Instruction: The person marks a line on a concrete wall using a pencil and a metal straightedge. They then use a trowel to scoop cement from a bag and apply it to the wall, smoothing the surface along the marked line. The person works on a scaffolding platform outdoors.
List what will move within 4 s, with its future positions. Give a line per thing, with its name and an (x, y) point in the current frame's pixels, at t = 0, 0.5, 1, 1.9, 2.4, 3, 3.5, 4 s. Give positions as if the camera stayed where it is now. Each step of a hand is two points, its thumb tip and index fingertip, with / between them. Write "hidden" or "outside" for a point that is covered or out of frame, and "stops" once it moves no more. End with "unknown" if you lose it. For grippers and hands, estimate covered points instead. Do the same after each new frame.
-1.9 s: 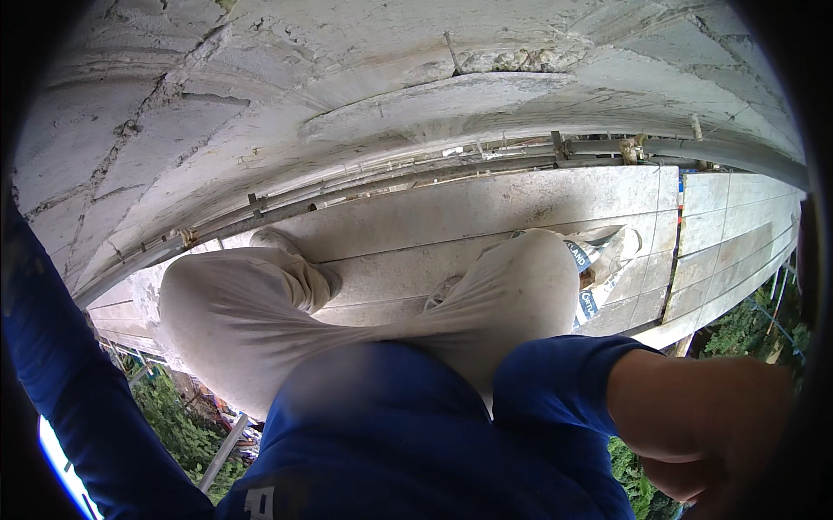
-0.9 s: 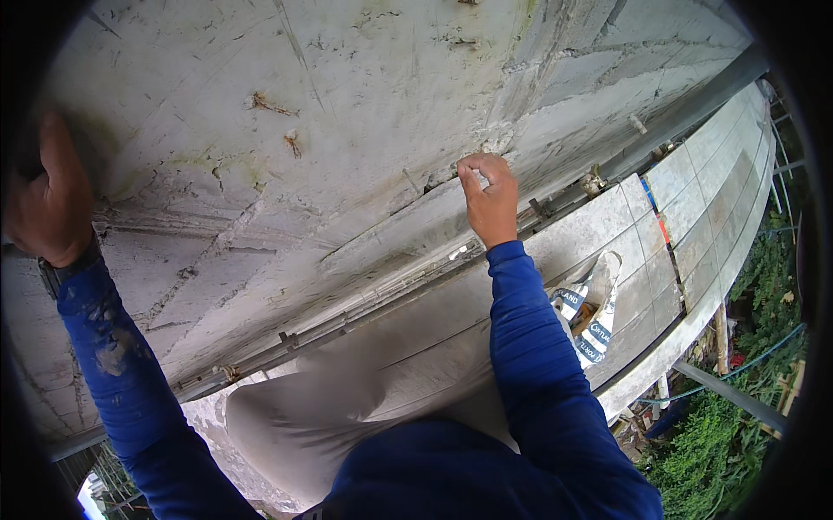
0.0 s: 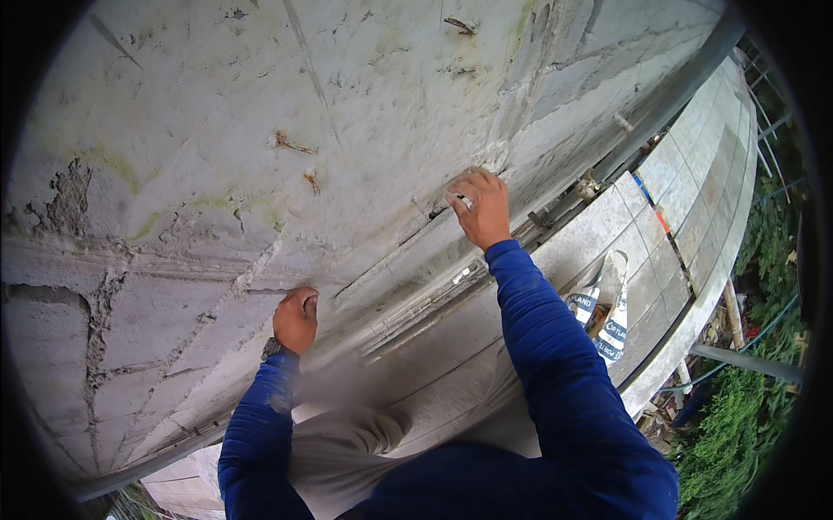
left hand: (312, 299)/(314, 293) (307, 300)/(309, 299) (305, 294)/(310, 294) (355, 273)/(360, 274) (367, 270)/(372, 268) (380, 255)/(384, 254) (404, 246)/(408, 245) (401, 247)/(404, 245)
right hand: (453, 200)/(454, 190) (469, 190)/(480, 187) (469, 194)/(479, 197) (434, 234)/(443, 235) (427, 227)/(437, 232) (429, 202)/(447, 212) stops

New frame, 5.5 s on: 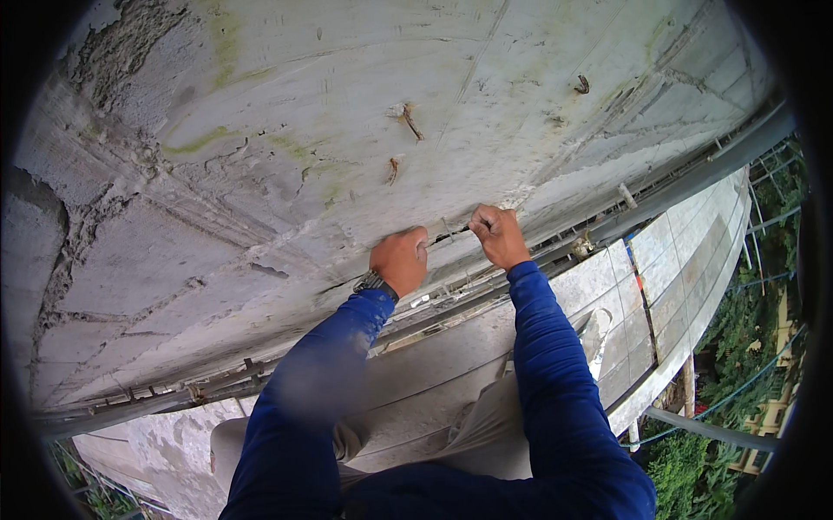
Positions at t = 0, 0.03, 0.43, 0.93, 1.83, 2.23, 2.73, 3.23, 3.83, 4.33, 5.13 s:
left hand: (422, 246)/(423, 242) (421, 246)/(422, 243) (414, 249)/(416, 246) (404, 255)/(407, 244) (425, 258)/(434, 232) (426, 254)/(434, 232) (428, 255)/(435, 233) (420, 264)/(430, 242) (268, 246)/(269, 229) (296, 236)/(301, 218) (299, 232)/(294, 218)
right hand: (472, 224)/(478, 227) (472, 225)/(477, 228) (462, 226)/(470, 229) (466, 227)/(465, 225) (479, 227)/(479, 218) (480, 228)/(480, 219) (478, 229)/(477, 219) (484, 224)/(484, 215) (474, 228)/(475, 230) (493, 237)/(498, 211) (505, 229)/(514, 209)

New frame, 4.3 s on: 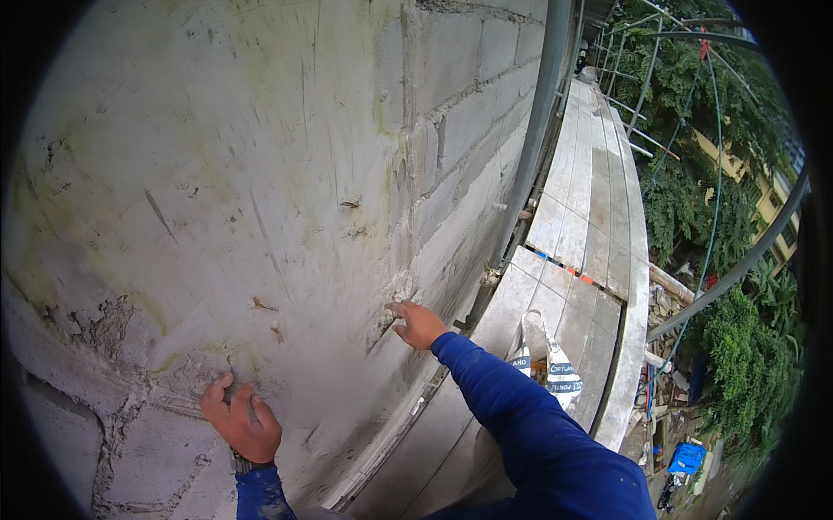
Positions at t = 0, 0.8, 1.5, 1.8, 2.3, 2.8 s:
left hand: (248, 401)/(244, 388) (248, 397)/(241, 390) (251, 403)/(245, 393) (256, 397)/(246, 385) (257, 398)/(249, 383) (232, 402)/(226, 389)
right hand: (396, 327)/(388, 306) (403, 315)/(401, 295) (403, 310)/(402, 291) (403, 311)/(403, 291) (403, 311)/(405, 296) (390, 309)/(393, 297)

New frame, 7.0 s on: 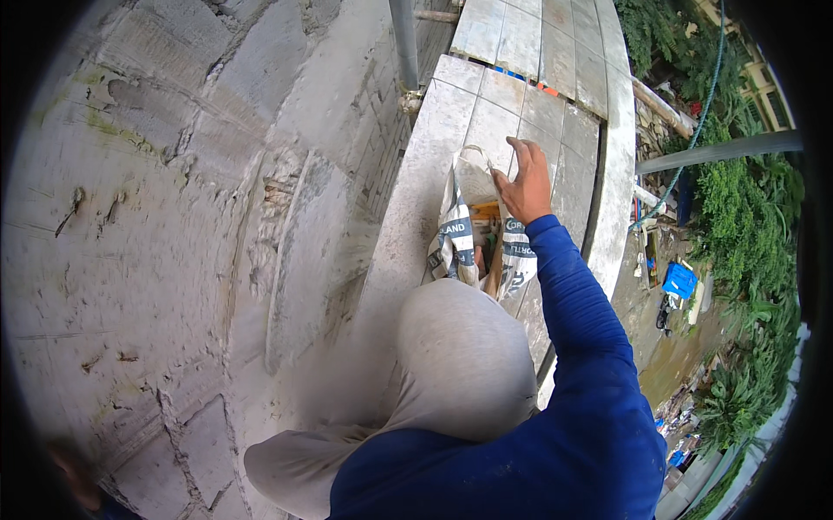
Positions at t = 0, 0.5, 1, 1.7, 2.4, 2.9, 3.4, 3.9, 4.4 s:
white printed cement sack tool bag: (482, 240) (490, 246) (492, 242) (484, 253) (603, 357) (626, 415) (643, 360) (707, 206) (693, 35)
right hand: (496, 173)/(505, 147) (509, 282)/(503, 280) (513, 292)/(510, 287) (529, 251)/(535, 250) (602, 413)/(604, 403) (648, 456)/(640, 453) (661, 417)/(654, 414) (737, 266)/(730, 284) (727, 64)/(739, 77)

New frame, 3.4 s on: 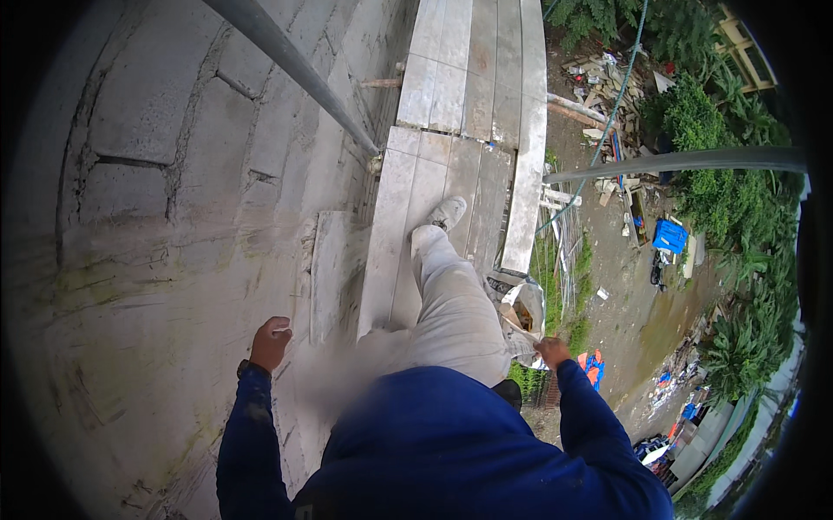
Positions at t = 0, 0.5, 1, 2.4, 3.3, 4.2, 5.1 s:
white printed cement sack tool bag: (518, 316) (546, 229) (556, 101) outside outside outside outside
left hand: (290, 333)/(288, 324) (359, 192)/(357, 187) (391, 112)/(389, 115) (375, 12)/(370, 18) (376, 14)/(364, 19) (374, 8)/(362, 13) outside
right hand: (537, 351)/(534, 349) (560, 266)/(560, 275) (580, 122)/(587, 132) outside outside outside outside

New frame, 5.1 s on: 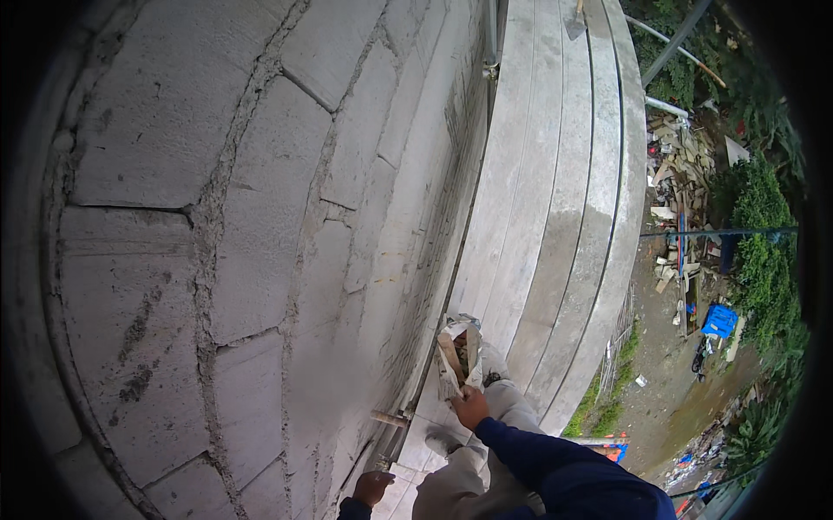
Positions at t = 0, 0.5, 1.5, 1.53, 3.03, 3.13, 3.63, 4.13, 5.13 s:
white printed cement sack tool bag: (461, 355) (556, 344) hidden hidden hidden hidden hidden outside outside
left hand: (390, 480)/(393, 478) (378, 448)/(378, 446) (369, 419)/(369, 408) (367, 417)/(368, 406) outside outside outside outside outside
right hand: (454, 399)/(461, 402) (544, 390)/(549, 385) (578, 420)/(583, 414) (580, 418)/(584, 413) (313, 519)/(305, 516) (305, 519)/(297, 516) (317, 482)/(306, 478) outside outside

